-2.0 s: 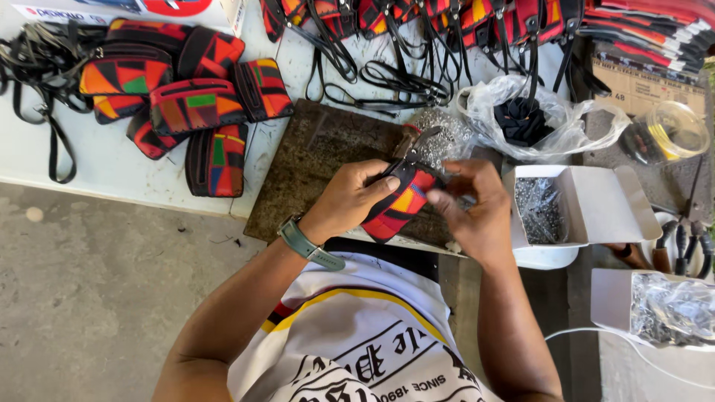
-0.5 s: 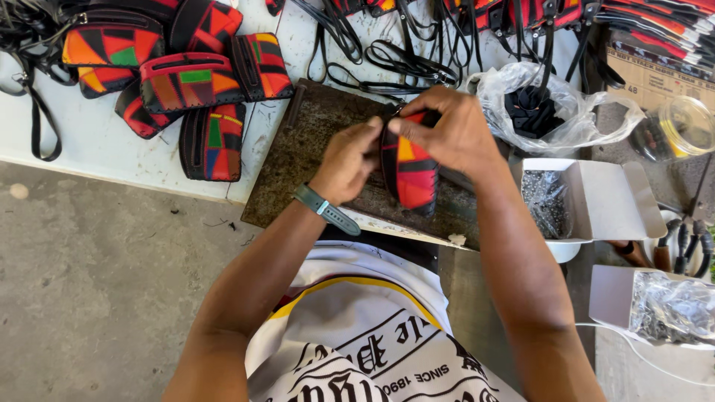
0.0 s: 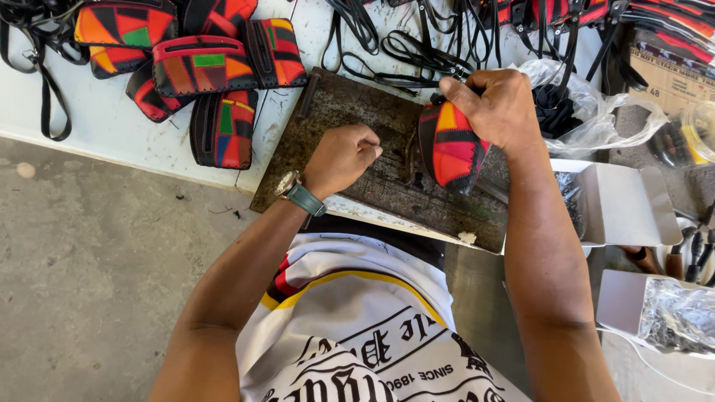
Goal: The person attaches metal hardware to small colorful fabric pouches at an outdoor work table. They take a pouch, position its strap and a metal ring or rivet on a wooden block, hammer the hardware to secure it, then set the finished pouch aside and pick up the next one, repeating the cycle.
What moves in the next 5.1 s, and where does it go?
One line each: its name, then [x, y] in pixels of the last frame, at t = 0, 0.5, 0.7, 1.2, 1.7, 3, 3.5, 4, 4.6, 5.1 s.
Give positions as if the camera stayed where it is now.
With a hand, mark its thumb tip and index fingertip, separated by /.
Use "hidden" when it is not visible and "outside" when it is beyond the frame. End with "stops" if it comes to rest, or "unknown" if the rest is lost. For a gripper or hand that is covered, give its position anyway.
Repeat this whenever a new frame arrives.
red patchwork pouch with black strap: [452, 145] [491, 140] [498, 145] [501, 151] [501, 155] [505, 170] [485, 178] [446, 177] [438, 186] [436, 179]
left hand: [379, 149]/[376, 144] [415, 178]/[411, 177] [422, 177]/[419, 183] [410, 176]/[412, 175] [414, 172]/[409, 175] [414, 176]/[412, 174] [429, 155]/[431, 153] [433, 153]/[441, 155] [427, 165]/[427, 171] [421, 159]/[424, 157]
right hand: [445, 84]/[472, 103] [505, 63]/[498, 94] [517, 66]/[508, 100] [524, 75]/[513, 102] [526, 80]/[516, 104] [530, 100]/[521, 121] [509, 129]/[512, 132] [464, 167]/[479, 151] [447, 177]/[462, 160] [443, 165]/[461, 141]

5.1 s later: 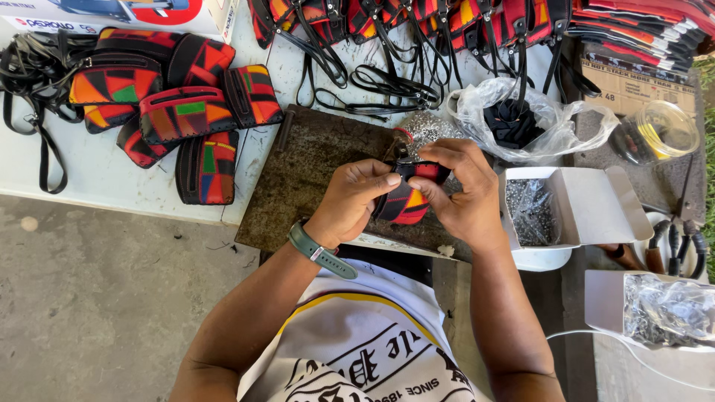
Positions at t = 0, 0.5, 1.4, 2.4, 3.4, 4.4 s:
red patchwork pouch with black strap: [408, 198] [404, 203] [389, 193] [406, 180] [415, 165] [336, 285]
left hand: [394, 180]/[396, 178] [392, 183]/[397, 179] [374, 185]/[367, 189] [396, 177]/[390, 178] [410, 190]/[406, 181] [351, 247]/[355, 246]
right hand: [410, 184]/[423, 161] [411, 196]/[415, 179] [529, 216]/[530, 213] [499, 187]/[497, 181] [418, 190]/[452, 174] [360, 304]/[363, 271]

